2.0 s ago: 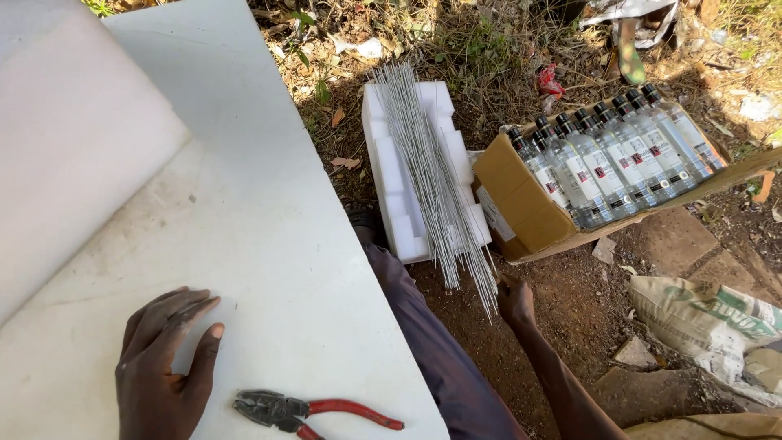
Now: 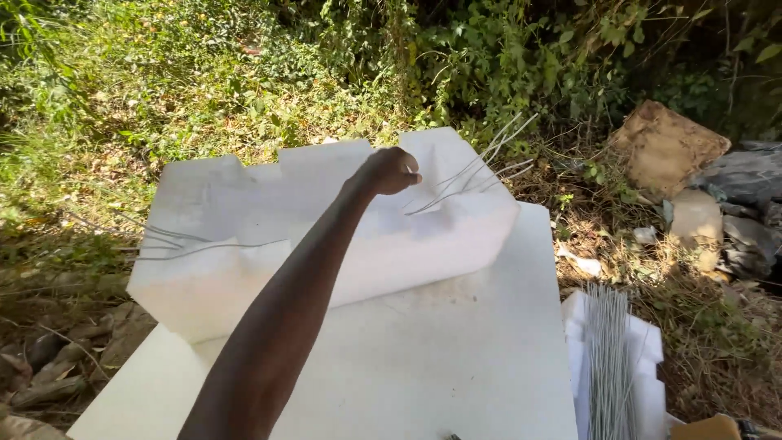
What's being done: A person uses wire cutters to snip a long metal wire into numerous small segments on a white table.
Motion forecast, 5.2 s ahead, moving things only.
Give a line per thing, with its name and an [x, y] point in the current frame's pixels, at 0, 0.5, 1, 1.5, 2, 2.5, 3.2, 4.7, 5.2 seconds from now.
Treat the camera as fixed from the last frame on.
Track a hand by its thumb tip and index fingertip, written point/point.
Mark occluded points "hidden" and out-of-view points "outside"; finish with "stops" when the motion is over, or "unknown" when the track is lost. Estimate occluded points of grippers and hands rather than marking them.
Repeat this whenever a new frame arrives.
long bent metal wire: [406, 171] [386, 126] [434, 38] [569, 239] outside outside outside outside outside
left hand: [414, 178]/[417, 170] [402, 128]/[408, 128] [515, 96]/[513, 96] [755, 366]/[773, 398] outside outside outside outside outside

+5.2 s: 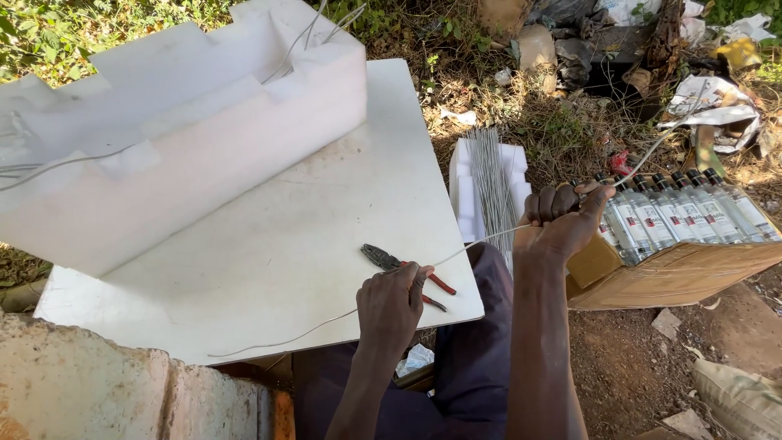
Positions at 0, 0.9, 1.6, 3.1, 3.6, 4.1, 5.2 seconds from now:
long bent metal wire: [470, 246] [268, 158] [276, 131] [310, 161] [265, 184] [273, 198] [400, 228]
left hand: [428, 269]/[421, 271] [289, 176]/[273, 154] [352, 199]/[386, 214] [320, 213]/[351, 234] [271, 215]/[310, 227] [272, 209]/[307, 221] [247, 168]/[290, 168]
right hand: [601, 192]/[575, 191] [478, 252]/[478, 250] [390, 234]/[379, 256] [366, 285]/[356, 309] [340, 325]/[333, 337] [342, 324]/[341, 343] [468, 265]/[461, 249]

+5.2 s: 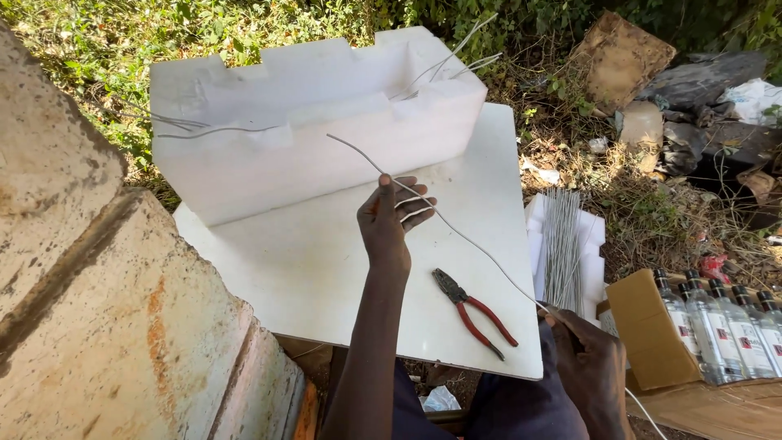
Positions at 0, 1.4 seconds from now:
long bent metal wire: [499, 266] [503, 301]
left hand: [386, 176]/[416, 185] [387, 175]/[408, 203]
right hand: [553, 324]/[548, 305] [530, 327]/[517, 330]

